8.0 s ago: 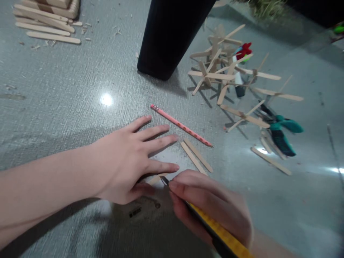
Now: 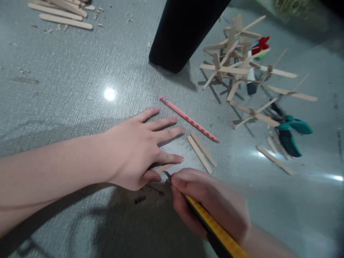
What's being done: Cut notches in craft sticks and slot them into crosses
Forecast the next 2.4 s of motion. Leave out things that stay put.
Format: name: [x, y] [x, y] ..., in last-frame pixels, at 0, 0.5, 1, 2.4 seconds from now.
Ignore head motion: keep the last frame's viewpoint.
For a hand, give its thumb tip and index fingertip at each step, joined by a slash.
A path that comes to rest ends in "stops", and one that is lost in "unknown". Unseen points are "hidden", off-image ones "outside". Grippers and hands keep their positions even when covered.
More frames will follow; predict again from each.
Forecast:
yellow and black utility knife: [211, 223] [246, 221] [268, 220] [228, 213]
wooden craft stick: [163, 169] [161, 168] [174, 170] [159, 170]
left hand: [162, 176]/[183, 162] [173, 183]/[172, 151] [164, 162]/[160, 165] [158, 183]/[183, 159]
right hand: [174, 179]/[196, 225] [190, 180]/[192, 181] [199, 175]/[202, 173] [178, 178]/[175, 181]

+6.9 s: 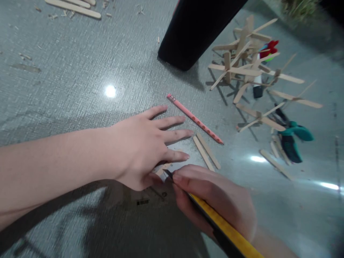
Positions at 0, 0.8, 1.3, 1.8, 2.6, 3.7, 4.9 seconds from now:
yellow and black utility knife: [216, 222] [278, 229] [300, 231] outside outside [328, 248] [300, 236]
wooden craft stick: [162, 171] [161, 173] [182, 179] [192, 189] [197, 169] [171, 173] [163, 178]
left hand: [161, 182]/[187, 161] [172, 158]/[178, 164] [177, 158]/[169, 164] [165, 191]/[173, 221] [182, 162]/[180, 165] [173, 151]/[168, 142] [161, 187]/[189, 157]
right hand: [176, 183]/[196, 220] [201, 187]/[202, 188] [212, 174]/[217, 175] [225, 188]/[229, 206] [218, 174]/[219, 181] [211, 177]/[210, 178] [200, 188]/[203, 200]

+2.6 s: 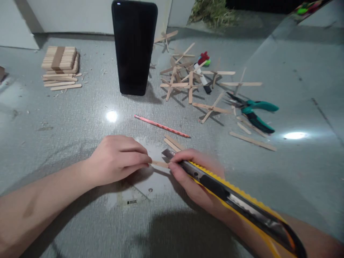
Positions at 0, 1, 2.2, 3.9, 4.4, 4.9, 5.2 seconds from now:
yellow and black utility knife: [236, 202] [226, 191] [212, 188] [198, 198] [191, 202] [190, 195] [190, 197]
wooden craft stick: [159, 164] [149, 172] [149, 179] stops
left hand: [147, 161]/[149, 164] [145, 156]/[144, 150] [150, 187]/[164, 157] [154, 187]/[165, 158] stops
right hand: [173, 163]/[174, 168] [171, 168]/[164, 167] [166, 177]/[164, 184] [166, 190]/[156, 190] [158, 182]/[162, 195] [167, 185]/[159, 185] [164, 187]/[157, 187]

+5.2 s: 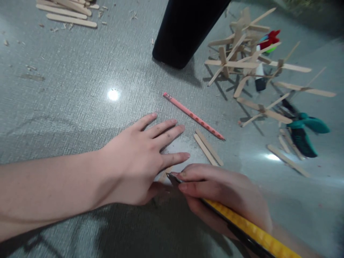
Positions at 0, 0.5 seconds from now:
yellow and black utility knife: [236, 221] [230, 225]
right hand: [184, 192]/[181, 192] [178, 190]/[180, 198]

